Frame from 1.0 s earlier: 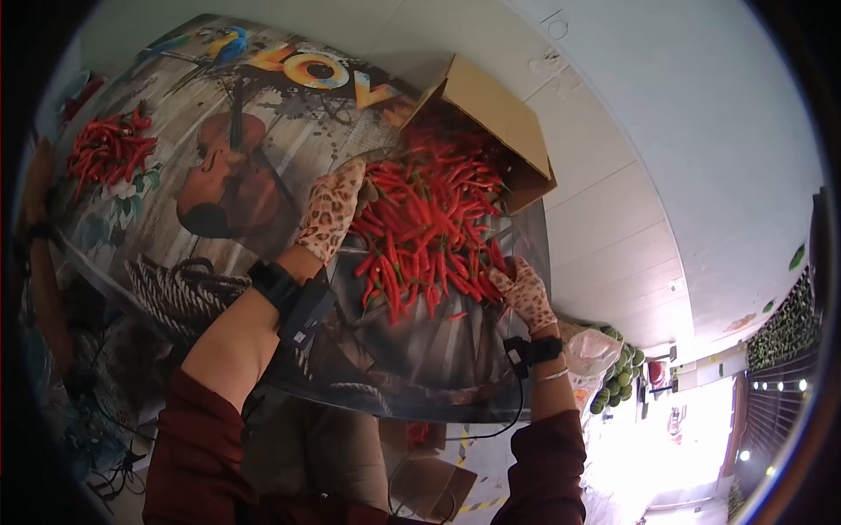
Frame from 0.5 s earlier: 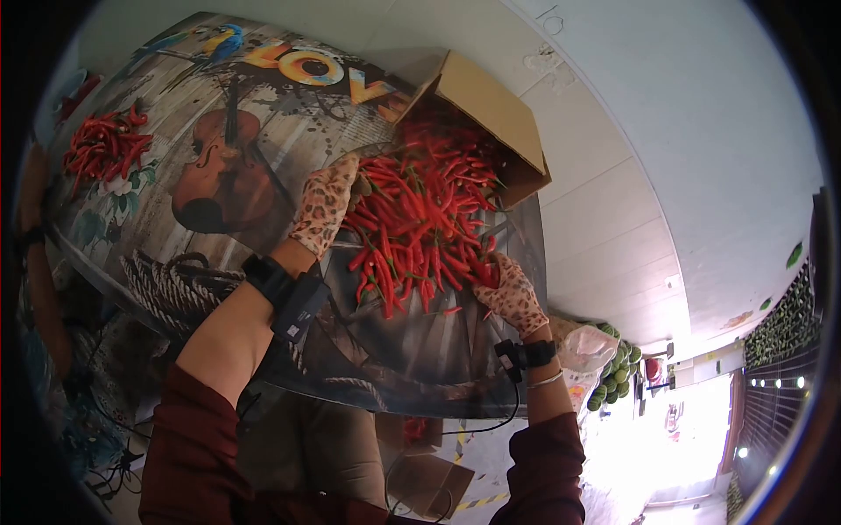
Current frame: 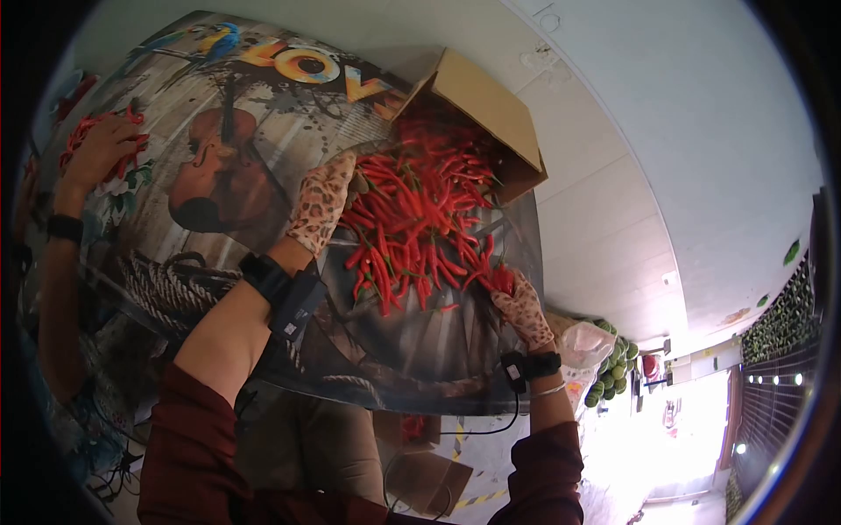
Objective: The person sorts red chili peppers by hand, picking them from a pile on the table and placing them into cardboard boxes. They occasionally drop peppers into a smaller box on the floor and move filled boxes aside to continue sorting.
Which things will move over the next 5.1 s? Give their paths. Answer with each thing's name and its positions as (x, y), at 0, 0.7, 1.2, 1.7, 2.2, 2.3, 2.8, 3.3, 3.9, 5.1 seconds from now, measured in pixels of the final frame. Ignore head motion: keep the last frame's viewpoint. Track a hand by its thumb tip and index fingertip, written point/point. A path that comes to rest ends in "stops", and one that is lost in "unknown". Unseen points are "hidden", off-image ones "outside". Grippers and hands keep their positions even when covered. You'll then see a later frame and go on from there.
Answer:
handful of red chili peppers: (501, 278) (535, 290) (489, 296) (496, 288) (501, 249) (493, 247) (480, 264) (480, 264) (466, 251) (517, 270)
left hand: (348, 172)/(352, 173) (344, 172)/(351, 175) (343, 176)/(353, 152) (349, 183)/(355, 160) (352, 159)/(360, 193) (355, 162)/(361, 185) (350, 169)/(360, 185) (348, 167)/(360, 184) (352, 156)/(361, 190) (342, 171)/(355, 177)
right hand: (496, 292)/(499, 274) (523, 300)/(524, 290) (491, 311)/(496, 284) (497, 300)/(503, 278) (499, 259)/(502, 247) (493, 257)/(498, 245) (495, 262)/(501, 248) (481, 278)/(506, 248) (461, 274)/(478, 234) (508, 282)/(507, 262)

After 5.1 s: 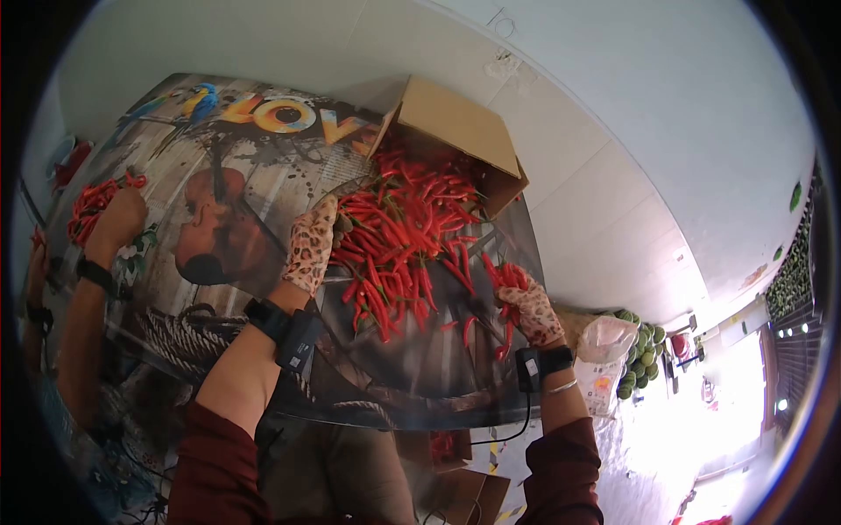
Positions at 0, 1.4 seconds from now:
handful of red chili peppers: (509, 278) (548, 359)
left hand: (328, 212)/(341, 215) (286, 205)/(297, 187)
right hand: (501, 291)/(499, 272) (548, 368)/(541, 345)

